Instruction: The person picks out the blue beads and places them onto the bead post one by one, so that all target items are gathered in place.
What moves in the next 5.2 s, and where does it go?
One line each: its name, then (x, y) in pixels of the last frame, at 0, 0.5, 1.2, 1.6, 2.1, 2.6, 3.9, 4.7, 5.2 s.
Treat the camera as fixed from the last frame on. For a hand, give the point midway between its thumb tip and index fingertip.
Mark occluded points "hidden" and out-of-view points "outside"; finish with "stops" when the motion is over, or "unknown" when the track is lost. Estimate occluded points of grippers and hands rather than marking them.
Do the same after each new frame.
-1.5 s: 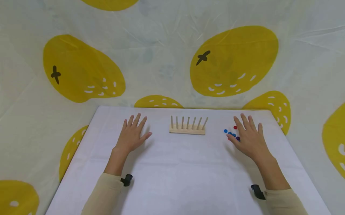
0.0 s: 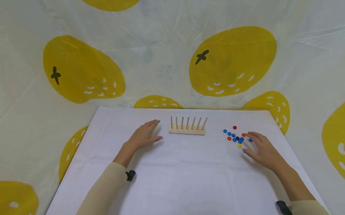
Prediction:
blue bead: (245, 150) (245, 150) (245, 150) (245, 150) (245, 151) (244, 150) (214, 128) (195, 118) (183, 118)
left hand: (164, 129) (168, 130) (173, 129) stops
right hand: (248, 144) (248, 150) (248, 154) (248, 154) (249, 154) (247, 153) (218, 131) (198, 120) (187, 120)

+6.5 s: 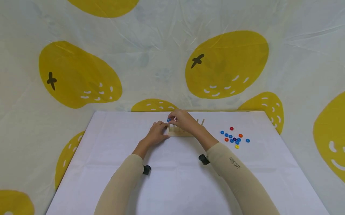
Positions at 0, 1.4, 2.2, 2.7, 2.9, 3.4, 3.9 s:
blue bead: (169, 121) (169, 130) stops
right hand: (171, 121) (175, 120) (199, 122) (222, 129) (230, 131) (245, 135) (251, 140)

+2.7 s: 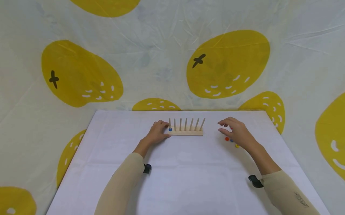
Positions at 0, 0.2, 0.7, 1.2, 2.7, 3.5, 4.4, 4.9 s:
blue bead: (248, 140) (248, 140) (248, 140) (248, 140) (246, 135) (226, 124) (192, 114) (178, 115)
right hand: (223, 129) (231, 131) (246, 134) (252, 140) (249, 137) (230, 126) (195, 116) (181, 117)

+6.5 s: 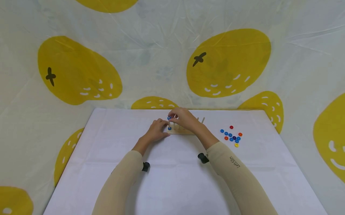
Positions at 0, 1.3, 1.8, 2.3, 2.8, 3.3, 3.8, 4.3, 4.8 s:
blue bead: (169, 118) (169, 128) stops
blue bead: (222, 131) (222, 131) (222, 131) (222, 131) (222, 131) (222, 131) (223, 131) (222, 129) (216, 123)
right hand: (172, 119) (184, 116) (206, 118) (222, 125) (226, 131) (226, 132) (226, 133) (225, 131) (220, 124)

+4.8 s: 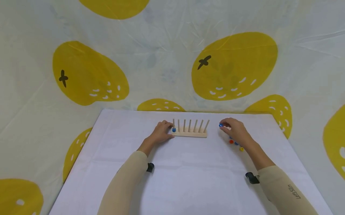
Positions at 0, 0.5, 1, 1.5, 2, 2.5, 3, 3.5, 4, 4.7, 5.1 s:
blue bead: (221, 125) (209, 118) (196, 118) (188, 118) (177, 118) (174, 119) (174, 120) (174, 128) stops
right hand: (225, 127) (213, 120) (200, 119) (191, 120) (180, 119) (176, 120) (176, 121) (178, 121) (180, 119) (202, 116) (219, 119)

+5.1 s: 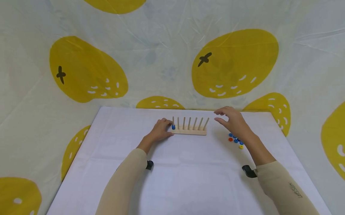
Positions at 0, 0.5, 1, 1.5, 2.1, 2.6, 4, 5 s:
blue bead: (231, 135) (231, 135) (231, 135) (230, 134) (231, 134) (229, 130) (192, 114) (173, 115)
right hand: (219, 117) (235, 125) (235, 133) (234, 135) (234, 135) (233, 132) (195, 116) (176, 116)

